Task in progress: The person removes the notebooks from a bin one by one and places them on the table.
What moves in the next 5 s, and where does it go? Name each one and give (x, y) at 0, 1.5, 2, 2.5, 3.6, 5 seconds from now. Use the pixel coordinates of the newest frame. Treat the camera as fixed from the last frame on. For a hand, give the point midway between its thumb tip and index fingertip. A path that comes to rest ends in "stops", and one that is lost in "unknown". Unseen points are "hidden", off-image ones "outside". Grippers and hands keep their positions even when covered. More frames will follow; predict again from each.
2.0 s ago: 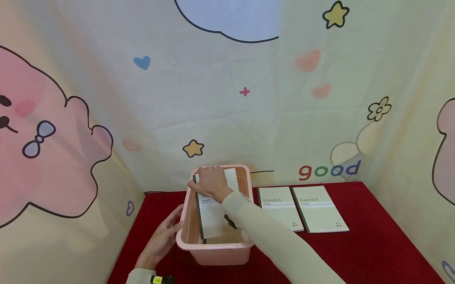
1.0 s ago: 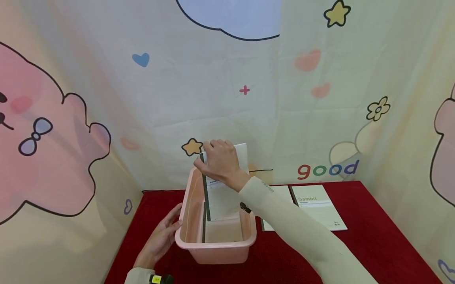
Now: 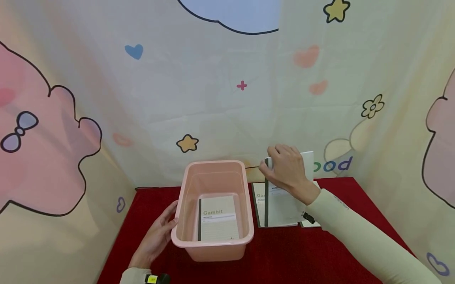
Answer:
white Gambit notebook with dark spine: (288, 192) (293, 253) (291, 252) stops
right hand: (267, 160) (269, 215) (264, 214) (262, 216) (269, 201) (224, 172)

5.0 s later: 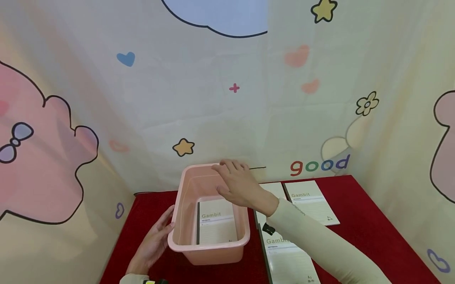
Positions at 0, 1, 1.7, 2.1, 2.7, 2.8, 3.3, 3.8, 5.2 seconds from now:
right hand: (219, 174) (198, 176) (201, 197) (201, 204) (205, 211) (204, 210) (204, 210) (202, 205) (197, 189)

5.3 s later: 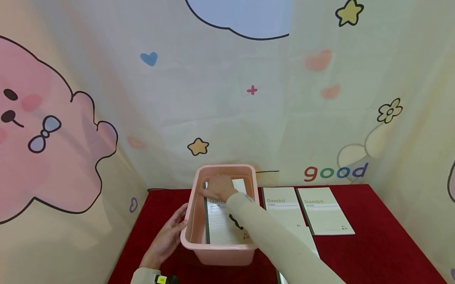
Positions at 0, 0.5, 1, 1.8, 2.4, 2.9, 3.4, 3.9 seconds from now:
white Gambit notebook with dark spine: (227, 214) (226, 203) (229, 191) (264, 175) (317, 193) (350, 221) (371, 264) (365, 264)
right hand: (209, 187) (209, 174) (210, 159) (250, 148) (297, 167) (323, 188) (333, 220) (326, 220)

